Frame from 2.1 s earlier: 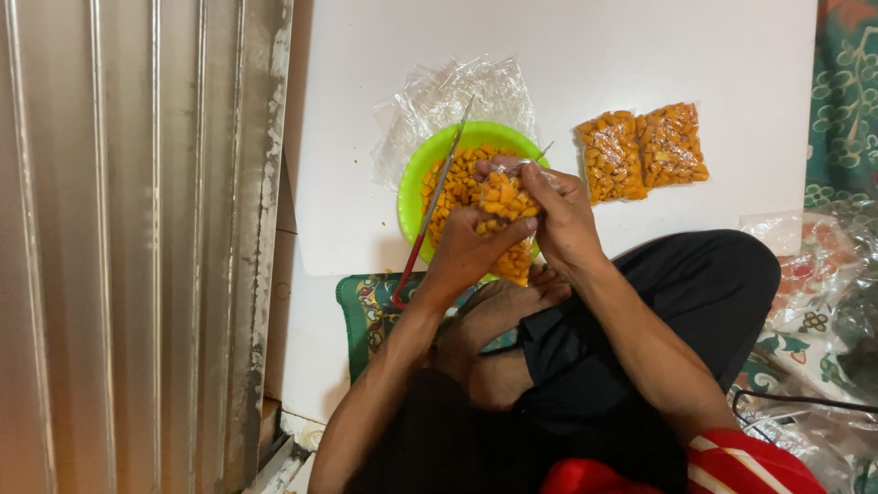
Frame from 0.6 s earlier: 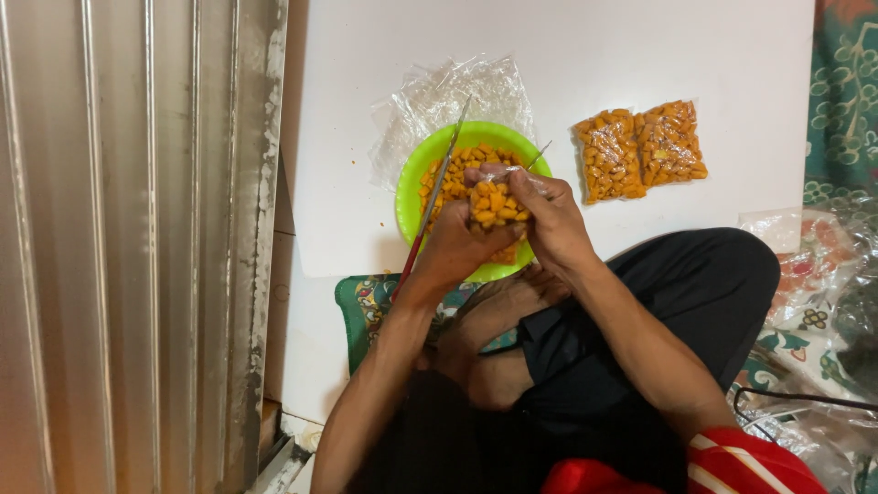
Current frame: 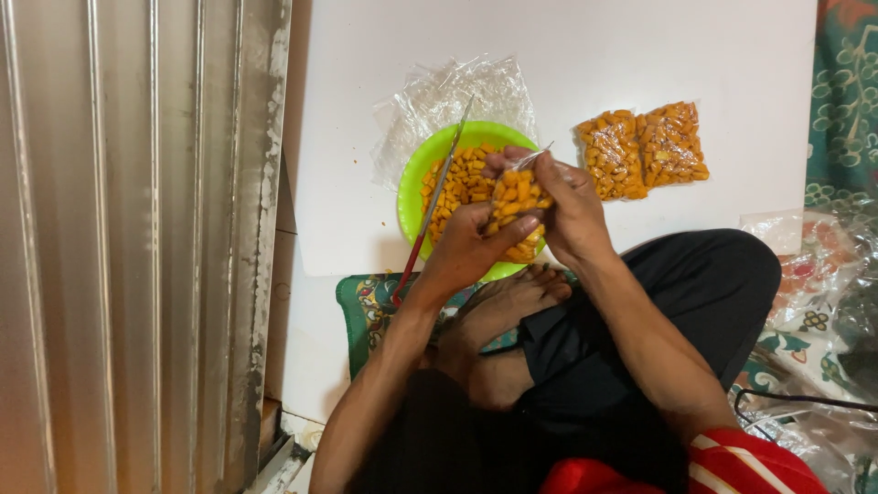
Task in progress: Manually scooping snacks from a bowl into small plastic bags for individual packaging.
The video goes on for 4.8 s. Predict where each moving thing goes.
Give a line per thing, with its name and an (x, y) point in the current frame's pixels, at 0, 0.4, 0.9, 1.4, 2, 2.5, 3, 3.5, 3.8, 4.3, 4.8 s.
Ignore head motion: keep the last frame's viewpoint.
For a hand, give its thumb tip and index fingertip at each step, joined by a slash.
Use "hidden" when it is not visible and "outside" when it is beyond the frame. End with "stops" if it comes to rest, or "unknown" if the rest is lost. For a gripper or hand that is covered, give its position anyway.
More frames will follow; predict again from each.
clear plastic bag of orange snacks: (519, 210) (521, 211) (519, 210) (518, 210) (524, 206) (511, 214) (514, 213) (505, 210) (504, 209) (498, 206) (509, 211)
left hand: (532, 219)/(516, 247) (530, 214)/(499, 256) (522, 196)/(503, 244) (525, 204)/(497, 242) (509, 204)/(527, 203) (530, 224)/(520, 222) (526, 211)/(512, 251) (528, 224)/(519, 233) (524, 215)/(512, 242) (525, 217)/(516, 220) (527, 226)/(525, 226)
right hand: (545, 147)/(508, 154) (548, 150)/(509, 151) (543, 148)/(511, 151) (533, 152)/(505, 154) (550, 140)/(516, 146) (526, 147)/(504, 182) (530, 141)/(507, 174) (522, 161)/(501, 174) (520, 150)/(502, 182) (506, 149)/(499, 188) (523, 143)/(506, 175)

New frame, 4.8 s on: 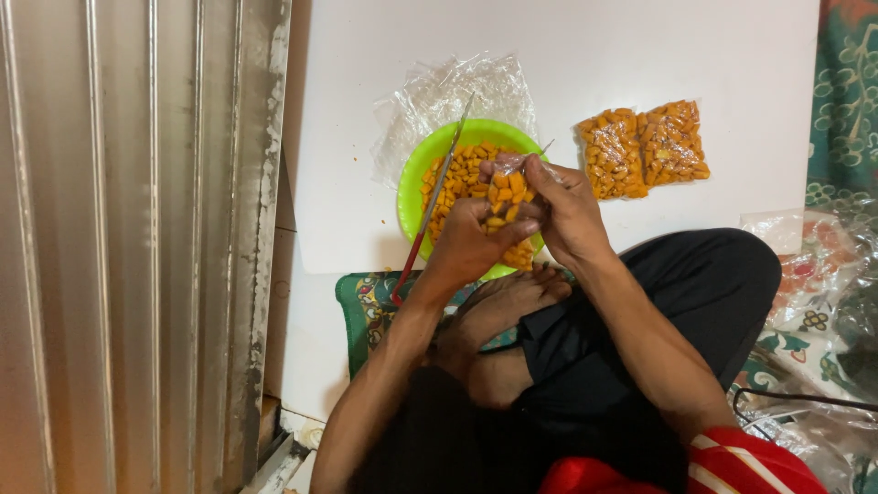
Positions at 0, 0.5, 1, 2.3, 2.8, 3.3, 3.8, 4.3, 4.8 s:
left hand: (529, 225)/(527, 225) (532, 214)/(513, 231) (531, 218)/(509, 246) (508, 193)/(492, 216) (514, 213)/(511, 208) (522, 223)/(512, 203) (520, 207)/(511, 192) (520, 215)/(508, 201) (518, 219)/(504, 211)
right hand: (525, 141)/(508, 173) (521, 148)/(497, 170) (531, 148)/(501, 161) (519, 160)/(496, 158) (539, 154)/(509, 151) (558, 144)/(524, 143) (558, 146)/(525, 144) (556, 144)/(521, 145) (549, 149)/(514, 152)

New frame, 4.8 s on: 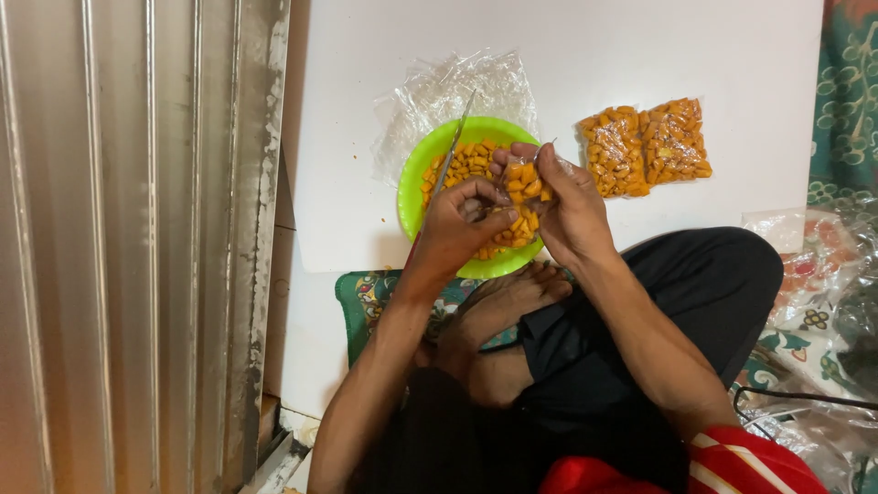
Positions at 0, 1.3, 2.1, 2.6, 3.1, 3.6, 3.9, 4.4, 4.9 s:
clear plastic bag of orange snacks: (521, 202) (512, 215) (515, 219) (515, 216) (516, 216) (528, 216) (540, 200) (541, 202) (513, 206)
left hand: (520, 216)/(505, 208) (531, 206)/(527, 193) (537, 199)/(519, 219) (540, 214)/(525, 228) (531, 212)/(536, 206) (529, 211)/(531, 211) (541, 230)/(537, 200) (527, 230)/(531, 225) (527, 242)/(518, 199)
right hand: (551, 145)/(516, 148) (533, 146)/(503, 152) (532, 139)/(503, 151) (532, 142)/(504, 157) (542, 137)/(511, 149) (549, 137)/(522, 139) (581, 119)/(552, 116) (582, 122)/(550, 117) (523, 189)/(513, 171)

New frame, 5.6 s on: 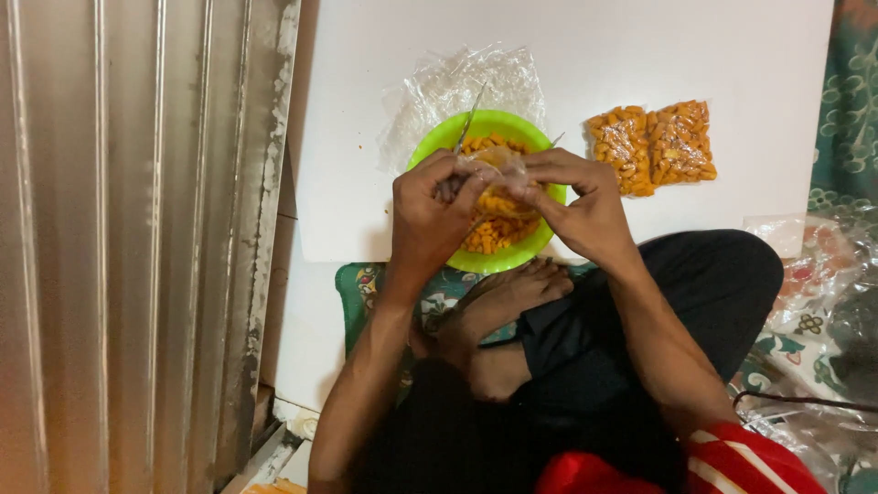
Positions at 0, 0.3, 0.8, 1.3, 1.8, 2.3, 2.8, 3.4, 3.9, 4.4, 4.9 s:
clear plastic bag of orange snacks: (499, 191) (500, 194) (515, 191) (518, 193) (515, 183) (508, 207) (492, 207) (485, 207) (491, 207) (515, 192) (524, 189)
left hand: (495, 185)/(493, 190) (497, 180)/(483, 189) (501, 189)/(489, 193) (518, 196)/(493, 207) (511, 199)/(496, 201) (422, 122)/(429, 120) (497, 200)/(491, 140) (481, 177)/(473, 123) (467, 172)/(466, 151) (428, 124)/(428, 115) (532, 220)/(521, 217)
right hand: (523, 189)/(514, 179) (527, 184)/(516, 190) (540, 174)/(539, 173) (545, 163)/(548, 169) (542, 187)/(520, 160) (504, 209)/(504, 212) (500, 250)/(492, 225) (495, 254)/(488, 229) (497, 249)/(489, 221) (510, 219)/(511, 197) (539, 157)/(522, 145)

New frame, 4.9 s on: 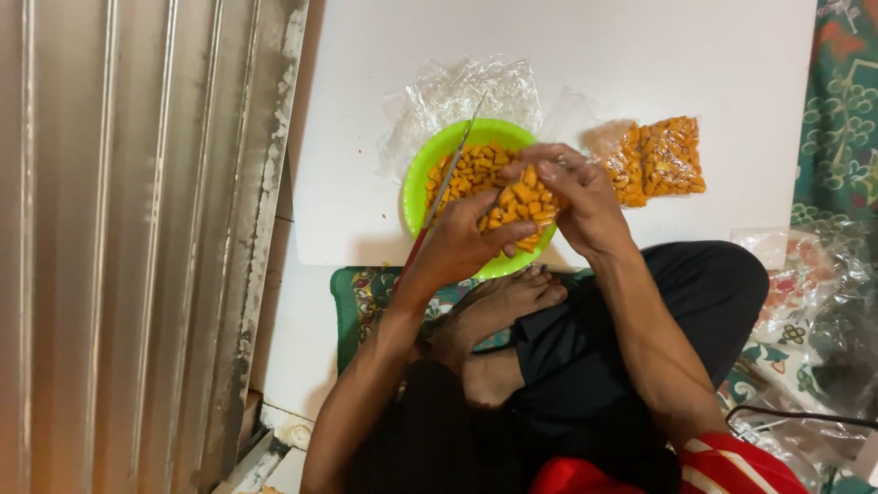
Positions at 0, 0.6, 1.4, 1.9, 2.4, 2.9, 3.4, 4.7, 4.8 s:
clear plastic bag of orange snacks: (528, 198) (528, 192) (521, 191) (520, 195) (548, 206) (543, 194) (523, 184) (542, 179) (546, 188)
left hand: (535, 228)/(524, 225) (536, 237)/(542, 216) (515, 219)/(536, 207) (490, 215)/(512, 201) (513, 220)/(518, 215) (506, 213)/(494, 215) (515, 222)/(503, 181) (502, 225)/(480, 235) (505, 230)/(481, 245)
right hand: (543, 167)/(528, 154) (543, 143)/(529, 145) (513, 176)/(499, 136) (532, 170)/(504, 130) (571, 126)/(542, 140) (614, 103)/(583, 127) (564, 129)/(548, 118) (575, 117)/(560, 117) (570, 117)/(554, 119)

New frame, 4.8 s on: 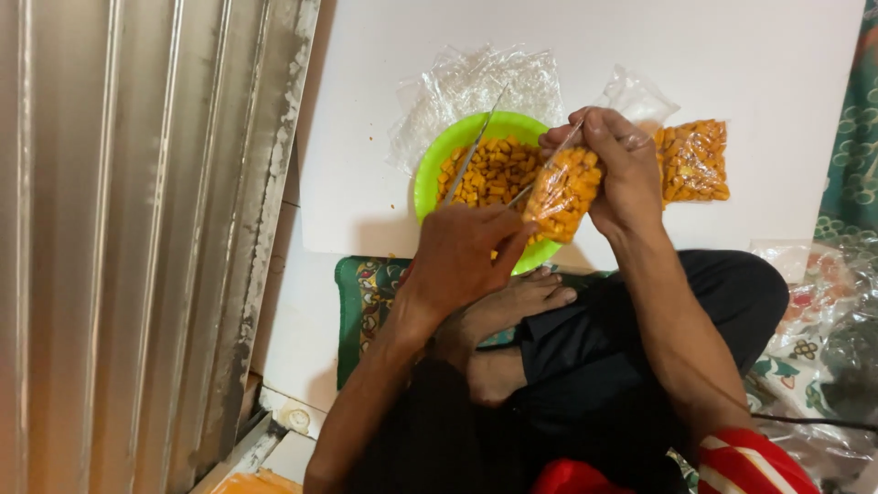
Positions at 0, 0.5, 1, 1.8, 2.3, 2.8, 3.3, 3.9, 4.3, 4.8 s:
clear plastic bag of orange snacks: (567, 187) (521, 194) (520, 195) (510, 205) (511, 194) (518, 197) (533, 182) (532, 187) (524, 196) (506, 171)
left hand: (525, 227)/(498, 240) (527, 243)/(528, 204) (506, 206)/(525, 196) (494, 177)/(482, 182) (494, 178)/(487, 187) (495, 175)/(491, 186) (530, 215)/(530, 198) (520, 201)/(524, 176) (514, 182)/(520, 196) (516, 196)/(505, 166)
right hand: (599, 115)/(581, 116) (550, 186)/(528, 163) (557, 164)/(541, 150) (527, 190)/(532, 180) (531, 178)/(532, 178) (542, 166)/(544, 170) (549, 151)/(532, 163) (541, 157)/(527, 160) (533, 167)/(518, 174) (531, 201)/(531, 151)

